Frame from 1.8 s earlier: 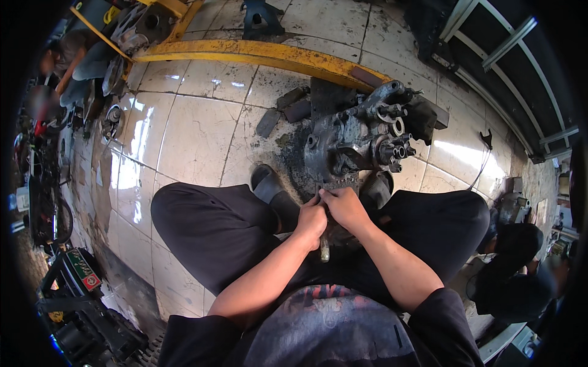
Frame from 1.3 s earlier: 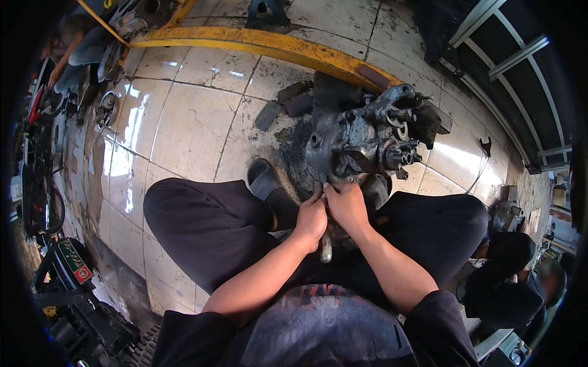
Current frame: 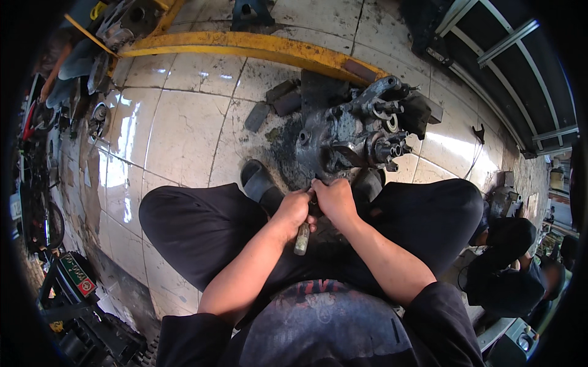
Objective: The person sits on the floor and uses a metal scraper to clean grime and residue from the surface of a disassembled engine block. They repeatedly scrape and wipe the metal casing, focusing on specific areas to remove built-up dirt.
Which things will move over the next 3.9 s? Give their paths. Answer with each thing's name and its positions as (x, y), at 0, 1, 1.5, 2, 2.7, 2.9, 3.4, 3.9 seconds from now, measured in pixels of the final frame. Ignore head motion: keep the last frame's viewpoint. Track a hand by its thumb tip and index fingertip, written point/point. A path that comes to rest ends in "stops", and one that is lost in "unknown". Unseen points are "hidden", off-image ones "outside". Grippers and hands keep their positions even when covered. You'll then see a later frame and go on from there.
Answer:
left hand: (311, 191)/(321, 195) (312, 191)/(316, 196) (322, 187)/(313, 176) (315, 186)/(317, 199) (308, 183)/(312, 196) (310, 186)/(314, 197) (309, 189)/(305, 182) (312, 197)/(307, 185)
right hand: (316, 182)/(316, 195) (328, 197)/(330, 195) (347, 191)/(346, 183) (388, 160)/(386, 146) (382, 144)/(393, 125) (380, 144)/(393, 124) (379, 147)/(391, 126) (378, 149)/(387, 123)

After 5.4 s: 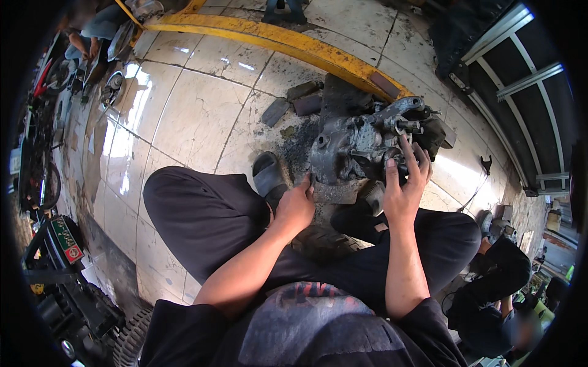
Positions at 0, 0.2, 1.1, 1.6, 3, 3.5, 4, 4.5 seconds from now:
metal scraper with pale handle: (300, 204) (303, 206) (308, 208) (304, 202) (324, 198) (328, 200) stops
left hand: (311, 192)/(308, 176) (313, 192)/(310, 175) (319, 184)/(320, 186) (312, 177)/(315, 185) (323, 202)/(333, 192) (326, 204)/(333, 189) (326, 205)/(332, 200) (325, 214)/(331, 202)
right hand: (389, 163)/(401, 139) (390, 163)/(401, 140) (389, 162)/(402, 138) (386, 164)/(401, 140) (334, 230)/(334, 188) (335, 225)/(334, 184) (334, 225)/(332, 189) (348, 229)/(347, 194)

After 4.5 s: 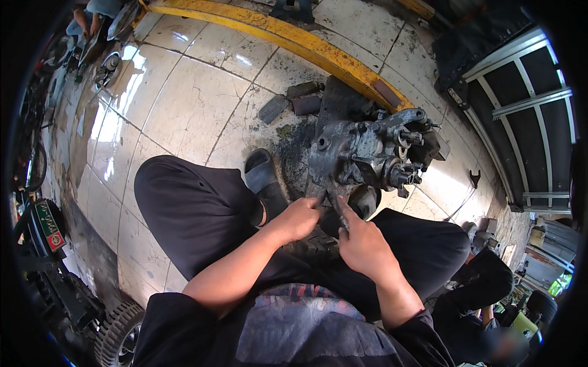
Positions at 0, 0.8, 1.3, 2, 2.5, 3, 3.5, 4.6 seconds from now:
metal scraper with pale handle: (322, 206) (330, 204) (324, 202) (320, 203) (322, 207) (317, 206) (316, 202) (311, 194)
left hand: (320, 216)/(326, 205) (338, 225)/(334, 201) (336, 229)/(332, 209) (316, 204)/(320, 202) (318, 186)/(327, 200) (314, 182)/(322, 199) (315, 183)/(321, 200) (313, 179)/(314, 192)
right hand: (344, 233)/(345, 199) (335, 237)/(339, 194) (332, 236)/(335, 194) (323, 237)/(331, 212) (315, 236)/(329, 208) (305, 238)/(321, 212) (300, 241)/(318, 215) (291, 231)/(315, 204)

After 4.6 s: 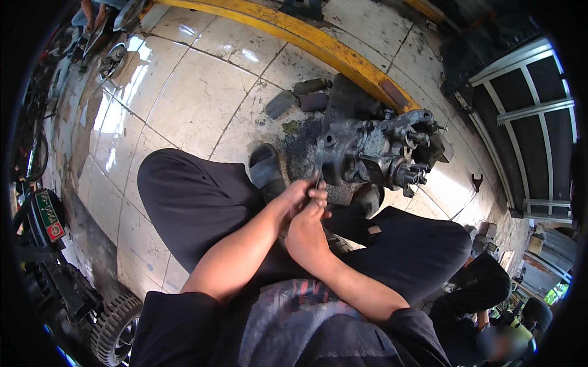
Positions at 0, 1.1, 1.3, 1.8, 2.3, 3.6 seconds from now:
left hand: (319, 176)/(319, 189) (317, 175)/(324, 194) (317, 172)/(324, 192) (319, 177)/(324, 197) (319, 179)/(328, 199) (318, 173)/(325, 194)

